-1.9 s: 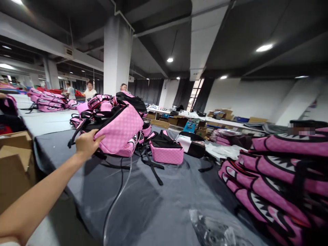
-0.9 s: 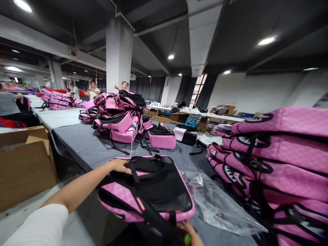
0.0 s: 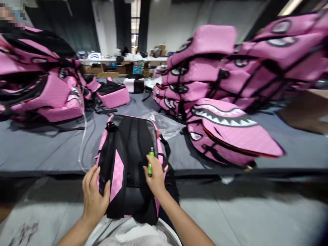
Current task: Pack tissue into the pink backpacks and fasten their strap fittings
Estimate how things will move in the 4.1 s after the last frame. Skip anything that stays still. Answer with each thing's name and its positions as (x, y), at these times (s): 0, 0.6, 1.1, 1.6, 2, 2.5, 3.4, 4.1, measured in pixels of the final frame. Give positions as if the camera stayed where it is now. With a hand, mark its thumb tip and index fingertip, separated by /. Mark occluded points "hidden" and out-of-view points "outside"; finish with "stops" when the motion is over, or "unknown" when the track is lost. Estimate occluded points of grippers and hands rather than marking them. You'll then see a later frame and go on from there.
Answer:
pink shark backpack with black back panel: (131, 166) (133, 169) (130, 163) (123, 159) (121, 156) (122, 156) (123, 154) (124, 154)
green pen-shaped tool: (151, 162) (139, 174) (148, 172) (157, 149) stops
left hand: (110, 184)/(104, 171) (154, 153)/(151, 148) (144, 147)/(140, 141) (143, 153)/(141, 151) stops
right hand: (146, 168)/(146, 157) (140, 181)/(134, 169) (146, 173)/(144, 164) (153, 146)/(151, 149) (150, 147)/(149, 149) (150, 146)/(149, 149) stops

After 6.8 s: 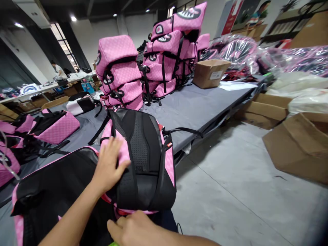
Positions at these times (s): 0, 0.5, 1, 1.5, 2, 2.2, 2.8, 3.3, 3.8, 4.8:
pink shark backpack with black back panel: (56, 198) (56, 198) (56, 198) (56, 198) (56, 198) (56, 198) (56, 198) (84, 200) outside outside
pink shark backpack with open red-lined zipper: (139, 161) (135, 164) (128, 162) (136, 164) (177, 131) (186, 127) (201, 120) (171, 113) stops
green pen-shaped tool: (114, 244) (158, 126) (133, 133) (184, 138) hidden hidden hidden (149, 160) (127, 218) (83, 204)
left hand: (125, 160)/(119, 143) (120, 157)/(107, 145) (108, 163)/(100, 151) (112, 161)/(104, 157) (193, 170)/(194, 139) (185, 154)/(192, 138) (178, 135)/(178, 124) (101, 159)/(100, 156) (77, 188)/(69, 180) (67, 196)/(68, 177)
right hand: (126, 225)/(116, 222) (156, 129)/(155, 129) (143, 135)/(140, 133) (177, 142)/(176, 133) unknown

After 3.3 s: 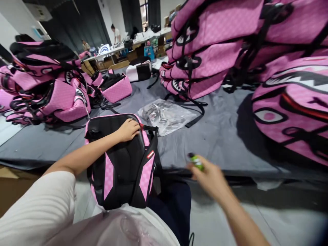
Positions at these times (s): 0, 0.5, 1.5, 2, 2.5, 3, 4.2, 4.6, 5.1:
pink shark backpack with black back panel: (122, 161) (88, 164) (75, 184) (88, 174) (91, 174) (98, 170) (105, 157) (105, 156) (99, 152)
green pen-shaped tool: (196, 162) (147, 192) (119, 159) (122, 163) (130, 144) (129, 144) (133, 165) (126, 150) (128, 152)
left hand: (142, 132)/(142, 129) (118, 145)/(115, 136) (110, 147)/(114, 133) (120, 151)/(126, 127) (122, 146)/(125, 126) (121, 147)/(126, 127) (124, 146)/(127, 127) stops
right hand: (191, 168)/(185, 160) (157, 187)/(151, 190) (124, 162)/(114, 154) (128, 165)/(118, 156) (128, 148)/(133, 147) (130, 148)/(133, 145) (126, 162)/(132, 160) (121, 149)/(122, 146) (124, 152)/(124, 150)

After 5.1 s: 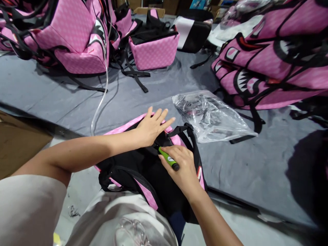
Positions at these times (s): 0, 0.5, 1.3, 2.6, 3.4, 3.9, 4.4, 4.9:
pink shark backpack with black back panel: (149, 165) (148, 166) (147, 164) (146, 162) (146, 164) (147, 169) (149, 177) (152, 176)
green pen-shaped tool: (168, 159) (172, 157) (169, 156) (172, 154) (167, 153) (160, 151) (162, 156) (164, 155)
right hand: (161, 156)/(160, 151) (163, 156)/(162, 149) (163, 152)/(161, 147) (164, 153)/(161, 148) (161, 149)/(159, 147) (152, 152)/(156, 149) (157, 158)/(156, 152) (158, 153)/(155, 148)

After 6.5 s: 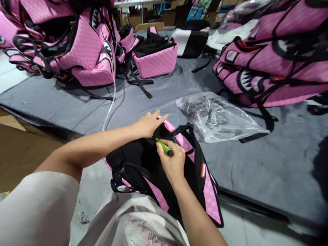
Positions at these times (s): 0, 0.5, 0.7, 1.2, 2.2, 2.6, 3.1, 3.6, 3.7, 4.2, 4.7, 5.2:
pink shark backpack with black back panel: (159, 171) (156, 169) (157, 169) (156, 168) (156, 167) (156, 167) (157, 167) (153, 163) (156, 163) (165, 159) (166, 151) (152, 167)
green pen-shaped tool: (165, 147) (164, 148) (165, 148) (165, 147) (165, 148) (165, 147) (166, 145) (231, 143) (223, 141) (235, 146) (253, 154) (280, 166)
clear plastic bag of small fittings: (218, 118) (218, 118) (218, 118) (218, 118) (218, 118) (218, 118) (218, 118) (218, 118) (215, 115) (212, 113) (209, 112) (225, 116)
left hand: (149, 130)/(167, 115) (150, 131)/(167, 116) (150, 131)/(167, 116) (150, 131)/(167, 116) (150, 130)/(167, 116) (150, 131)/(167, 116) (149, 130)/(167, 116) (147, 129)/(165, 116) (147, 129)/(165, 116) (146, 130)/(162, 117) (144, 133)/(159, 116) (149, 129)/(166, 115)
right hand: (157, 142)/(158, 141) (158, 145)/(156, 140) (158, 145)/(156, 140) (158, 145)/(156, 140) (159, 144)/(156, 140) (158, 143)/(155, 139) (158, 144)/(155, 139) (232, 144)/(228, 135) (230, 142)/(224, 135) unknown

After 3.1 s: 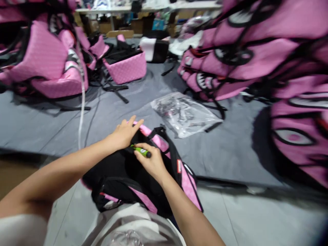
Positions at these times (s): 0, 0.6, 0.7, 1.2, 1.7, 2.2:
pink shark backpack with black back panel: (137, 174) (134, 170) (137, 169) (145, 163) (146, 154) (134, 175)
green pen-shaped tool: (142, 151) (194, 136) (190, 134) (198, 138) (209, 143) (225, 150)
clear plastic bag of small fittings: (183, 114) (183, 114) (180, 113) (178, 112) (176, 111) (184, 115)
right hand: (134, 152)/(131, 147) (195, 137)/(191, 129) (194, 135)/(189, 130) unknown

